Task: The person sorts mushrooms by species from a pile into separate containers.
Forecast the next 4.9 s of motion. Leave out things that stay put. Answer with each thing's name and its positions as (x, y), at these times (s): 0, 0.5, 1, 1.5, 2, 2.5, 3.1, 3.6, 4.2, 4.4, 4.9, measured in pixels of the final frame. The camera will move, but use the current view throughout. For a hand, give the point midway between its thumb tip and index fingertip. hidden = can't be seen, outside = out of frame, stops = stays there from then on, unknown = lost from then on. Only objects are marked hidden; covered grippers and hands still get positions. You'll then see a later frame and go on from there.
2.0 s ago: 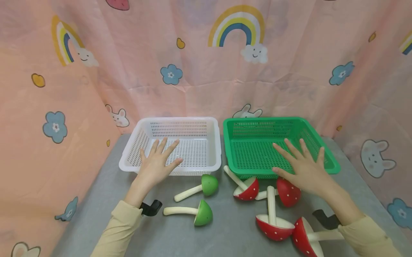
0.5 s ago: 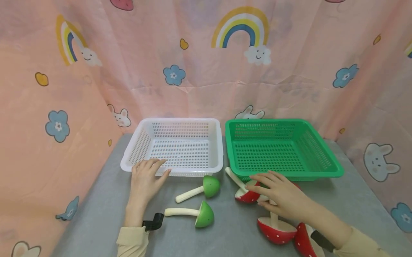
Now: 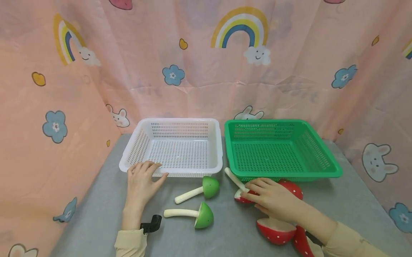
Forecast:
red spotted toy mushroom: (243, 189) (243, 189) (244, 191) (243, 195) (237, 189) (222, 169) (209, 156) (200, 158) (199, 162) stops
right hand: (254, 202) (255, 201) (255, 201) (258, 200) (253, 199) (236, 174) (220, 157) (209, 157) (207, 160) (207, 159) (215, 163)

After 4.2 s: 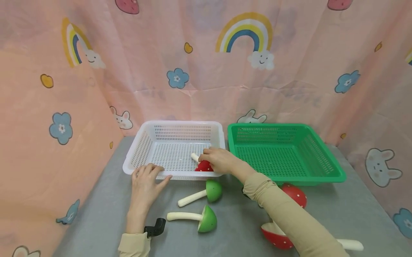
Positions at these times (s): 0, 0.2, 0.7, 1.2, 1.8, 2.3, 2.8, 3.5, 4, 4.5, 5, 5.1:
red spotted toy mushroom: (275, 231) (275, 231) (275, 231) (275, 231) (275, 231) (275, 231) (275, 227) (274, 227) (267, 224) (261, 218) (253, 204) (251, 201)
right hand: (210, 163) (211, 162) (219, 166) (236, 178) (261, 205) (270, 228) (275, 240) (275, 239) (270, 239) (265, 238) (261, 215) (260, 209)

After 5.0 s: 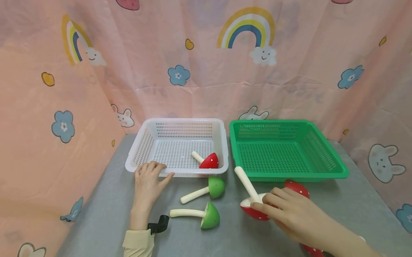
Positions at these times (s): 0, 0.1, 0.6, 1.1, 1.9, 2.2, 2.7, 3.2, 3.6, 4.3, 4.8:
red spotted toy mushroom: (256, 201) (254, 198) (239, 176) (220, 158) (196, 151) (189, 151) (185, 157) (187, 160) stops
right hand: (264, 212) (263, 206) (249, 183) (230, 165) (202, 151) (194, 151) (191, 158) (192, 160) (201, 159) (227, 162) (248, 172)

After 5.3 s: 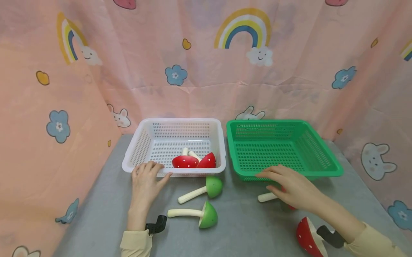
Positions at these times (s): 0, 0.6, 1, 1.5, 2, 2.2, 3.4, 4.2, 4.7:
red spotted toy mushroom: (283, 196) (283, 196) (287, 193) (287, 193) (286, 194) (286, 195) (262, 189) (238, 159) (219, 143)
right hand: (267, 182) (290, 193) (292, 193) (289, 195) (289, 196) (286, 197) (267, 192) (243, 161) (225, 143)

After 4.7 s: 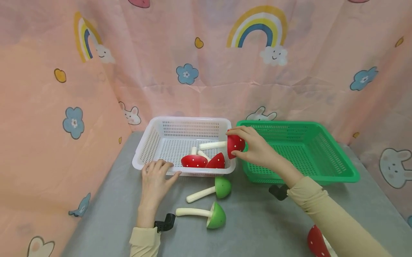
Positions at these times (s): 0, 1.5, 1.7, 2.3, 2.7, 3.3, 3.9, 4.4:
red spotted toy mushroom: (230, 144) (213, 145) (213, 145) (208, 139) stops
right hand: (235, 144) (218, 145) (219, 146) (233, 150) (253, 159) (279, 175) (300, 194) (319, 213)

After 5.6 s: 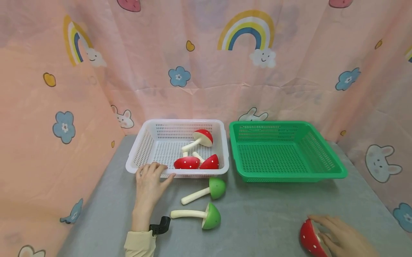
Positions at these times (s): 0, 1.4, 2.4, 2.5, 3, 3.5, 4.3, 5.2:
red spotted toy mushroom: (317, 238) (294, 221) (256, 188) (253, 183) (235, 160) (218, 147) (203, 143) (200, 147)
right hand: (315, 227) (292, 213) (260, 182) (257, 178) (239, 155) (223, 141) (207, 137) (210, 143)

